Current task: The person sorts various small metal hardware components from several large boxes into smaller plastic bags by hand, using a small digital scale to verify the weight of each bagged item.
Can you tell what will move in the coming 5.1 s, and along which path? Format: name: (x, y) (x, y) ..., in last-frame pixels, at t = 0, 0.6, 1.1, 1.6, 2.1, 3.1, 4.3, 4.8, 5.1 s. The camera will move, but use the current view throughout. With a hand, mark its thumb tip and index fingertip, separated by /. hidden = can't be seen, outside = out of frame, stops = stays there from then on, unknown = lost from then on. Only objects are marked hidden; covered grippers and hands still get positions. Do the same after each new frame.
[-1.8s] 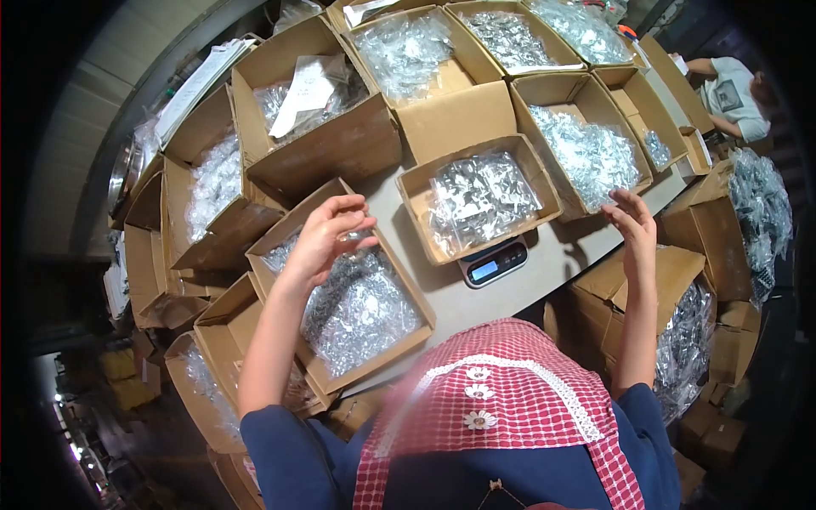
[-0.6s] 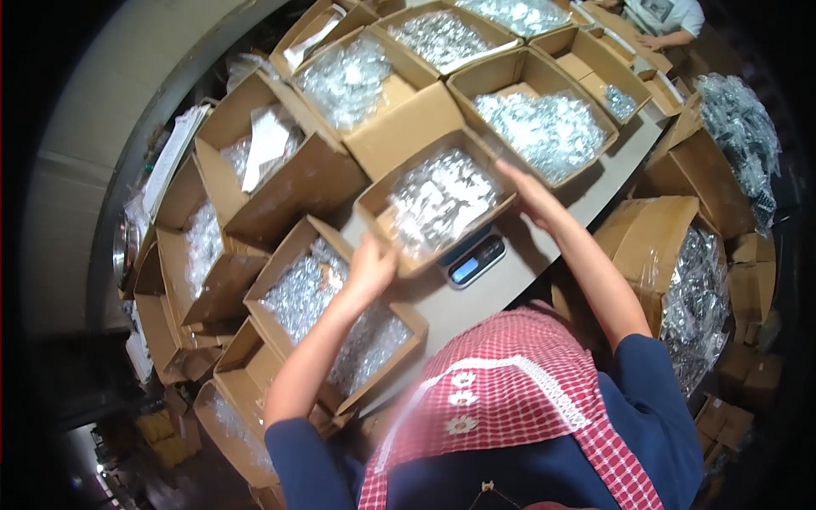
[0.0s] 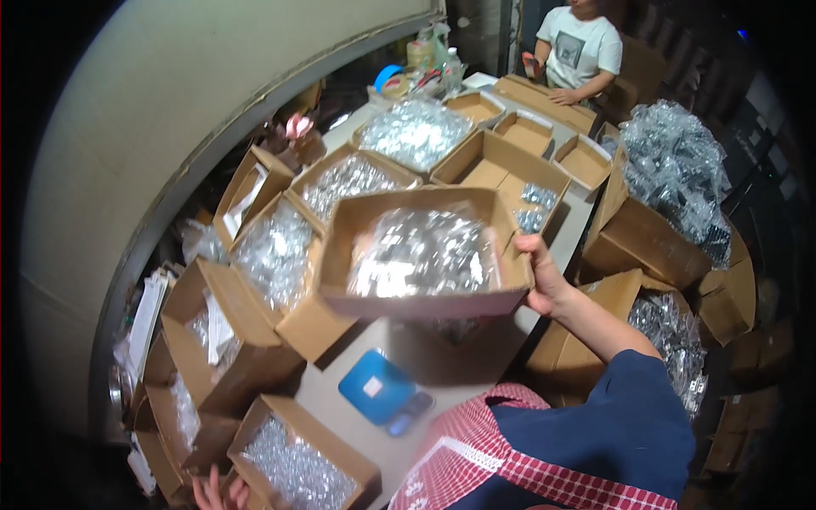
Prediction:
small cardboard tray: (425, 252) (569, 104) (549, 88) (544, 84) (486, 116) (370, 385) stops
bunch of bagged metal hardware: (423, 255) (568, 106) (537, 126) (536, 137) stops
bunch of small hardware packets: hidden hidden hidden hidden hidden hidden (163, 391) (172, 385) (239, 322)
left hand: (210, 486)/(206, 472) (374, 471)/(357, 466) (298, 371)/(289, 350) (286, 377)/(290, 354) (230, 428)/(217, 416) (159, 483)/(155, 479) (161, 375)/(163, 376) (169, 368)/(167, 373) (243, 328)/(237, 321)
right hand: (519, 238)/(491, 239) (585, 103)/(589, 106) (555, 103)/(568, 91) (557, 112)/(561, 77) (563, 110)/(554, 105) (463, 276)/(457, 269) (504, 266)/(500, 256) (482, 282)/(481, 271) (478, 288)/(474, 281)

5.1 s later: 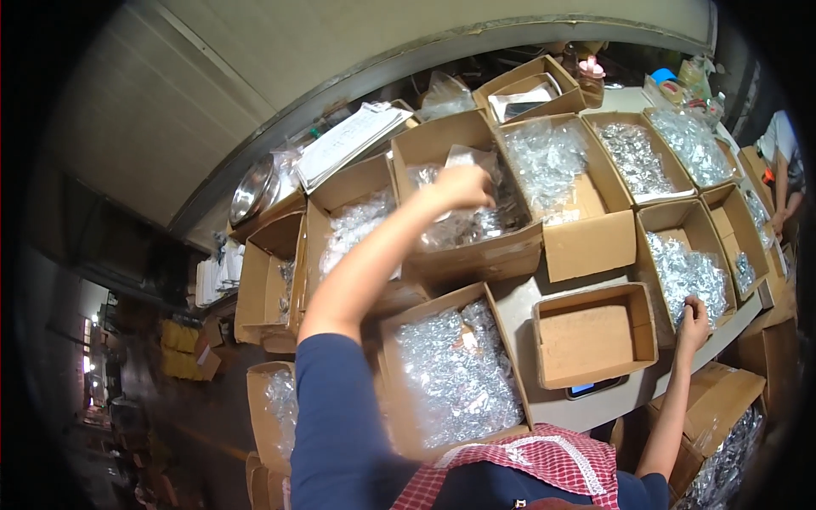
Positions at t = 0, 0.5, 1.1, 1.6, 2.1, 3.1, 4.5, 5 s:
bunch of small hardware packets: (482, 198) (477, 181) (515, 181) (638, 327) stops
small clear bag of fasteners: hidden hidden hidden hidden (552, 177) (608, 191) (653, 307) hidden
small packet of flat metal pieces: hidden hidden hidden hidden hidden (634, 183) (670, 290) hidden
clear bag of silver screws: hidden hidden hidden hidden hidden hidden (703, 169) (677, 237)
left hand: (490, 206)/(481, 195) (485, 193)/(478, 186) (483, 178)/(482, 184) (605, 256)/(607, 250) (549, 183)/(553, 178) (590, 175)/(602, 175) (647, 292)/(668, 243) (637, 287)/(631, 278)
right hand: (690, 307)/(689, 300) (686, 308)/(683, 301) (680, 315)/(677, 304) (677, 321)/(672, 312) (684, 206)/(678, 198) (631, 174)/(632, 172) (700, 176)/(704, 176) (691, 245)/(681, 216)

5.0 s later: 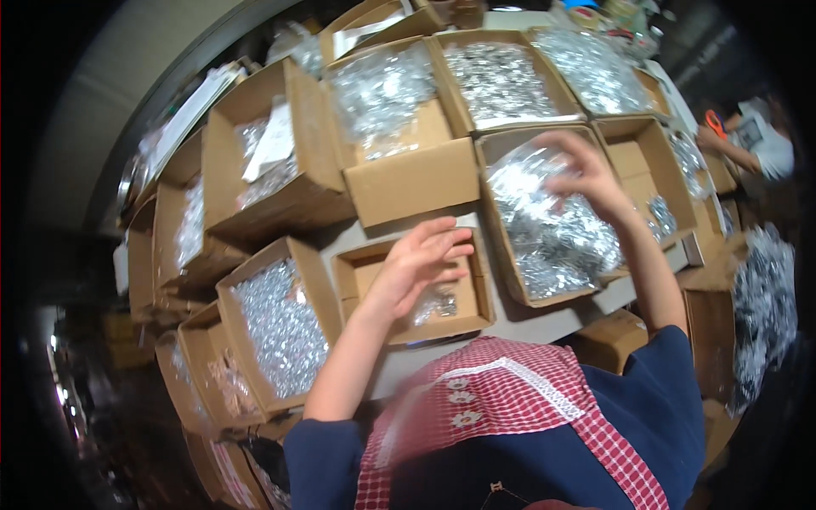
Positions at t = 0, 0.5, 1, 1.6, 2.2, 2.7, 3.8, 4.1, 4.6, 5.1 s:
clear bag of silver screws: (533, 172) (423, 283) (423, 283) (423, 283) hidden hidden hidden hidden hidden hidden
bag of bluish metal fittings: (660, 214) (646, 230) (641, 189) (518, 236) (418, 291) (431, 289) stops
small bag of long screws: hidden hidden hidden hidden (599, 228) (495, 254) hidden hidden hidden hidden
bags of wooden dowels and screws: hidden hidden hidden hidden hidden hidden (239, 351) (215, 340) (196, 344) (197, 339)
left hand: (446, 237)/(456, 223) (395, 278)/(404, 264) (461, 262)/(469, 252) (514, 232)/(516, 223) (393, 257)/(411, 270) (239, 278)/(238, 264) (219, 334)/(207, 334) (195, 349)/(194, 351) (180, 347)/(179, 350) (188, 340)/(181, 341)
right hand: (548, 184)/(538, 146) (625, 207)/(631, 199) (648, 188)/(654, 182) (546, 246)/(545, 222) (599, 219)/(604, 212) (529, 269)/(538, 259) (589, 211)/(591, 202) (602, 210)/(602, 199) (606, 212)/(624, 203) (604, 213)/(607, 201)

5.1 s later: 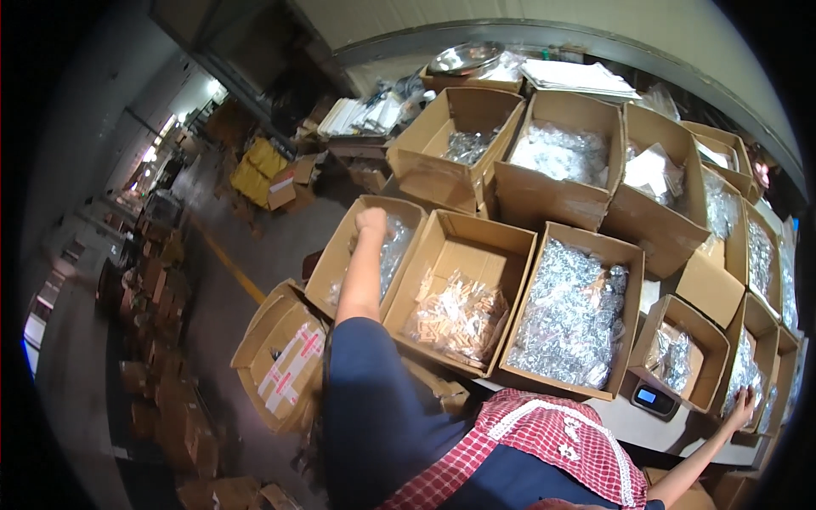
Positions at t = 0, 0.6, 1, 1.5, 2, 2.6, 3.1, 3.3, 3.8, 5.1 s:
bags of wooden dowels and screws: (389, 236) (440, 201) (629, 286) (673, 342) stops
clear bag of metal brackets: hidden hidden hidden hidden hidden hidden hidden hidden (350, 418) (657, 260)
left hand: (389, 229)/(378, 222) (437, 189)/(444, 192) (660, 274)/(652, 284) (704, 280)/(703, 285) (614, 326)/(613, 313) (699, 291)/(699, 292) (541, 416)/(549, 411) (421, 453)/(429, 448) (353, 416)/(341, 402) (686, 250)/(684, 265)
right hand: (746, 390)/(751, 384) (740, 385)/(742, 381) (739, 385)/(742, 380) (739, 388)/(743, 380) (739, 387)/(743, 380) (740, 389)/(744, 383) (740, 384)/(745, 377) (746, 379)/(751, 372) (747, 371)/(751, 362) unknown

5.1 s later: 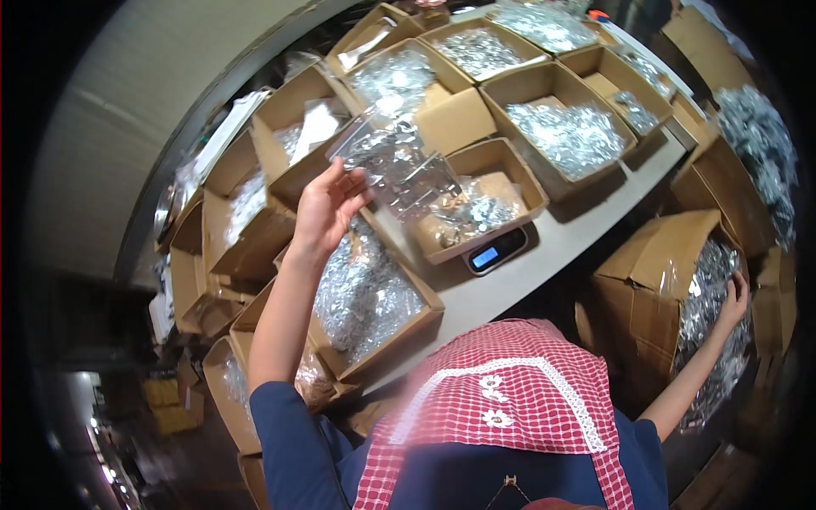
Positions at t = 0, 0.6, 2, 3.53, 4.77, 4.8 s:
small cardboard tray: (474, 200) (474, 200) (474, 200) (531, 195) (622, 3) (619, 2)
clear bag of metal brackets: (393, 166) (448, 203) hidden hidden hidden hidden
clear bag of metal plates: (720, 291) (714, 320) (451, 207) (493, 180) (608, 26) (608, 27)
left hand: (333, 161)/(352, 168) (218, 383)/(222, 376) (379, 187)/(378, 179) (436, 162)/(431, 140) (417, 250)/(387, 244) (417, 252)/(387, 245)
right hand: (733, 280)/(736, 272) (716, 317)/(734, 331) (590, 164)/(581, 154) (603, 187)/(568, 189) (619, 15)/(638, 12) (616, 15)/(635, 9)

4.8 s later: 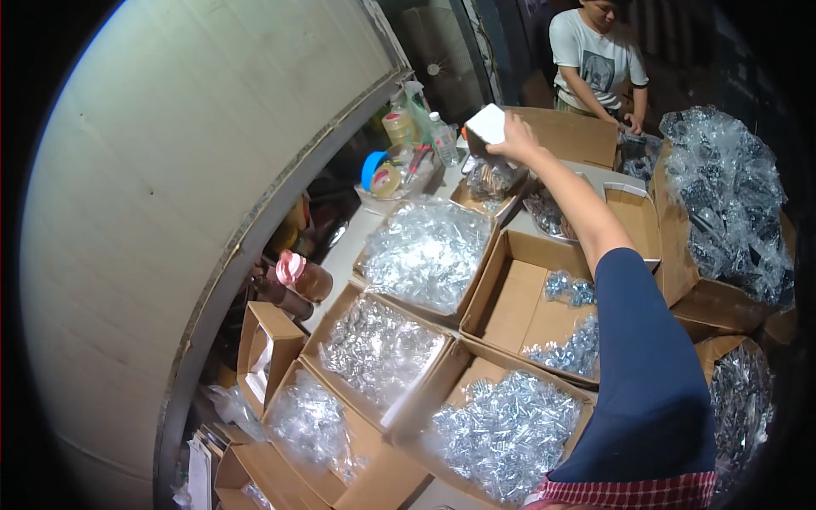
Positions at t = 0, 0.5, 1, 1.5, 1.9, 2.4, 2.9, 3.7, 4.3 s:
small cardboard tray: (487, 130) (478, 147) (458, 268) outside outside stops
bunch of small hardware packets: hidden hidden hidden hidden hidden outside outside outside (261, 480)
right hand: (492, 148)/(507, 116) (499, 166)/(482, 121) (531, 178)/(515, 174) outside/(436, 483) (476, 481)/(470, 463) (570, 376)/(561, 367) (561, 389)/(558, 372) (538, 431)/(527, 423) (526, 452)/(521, 439)

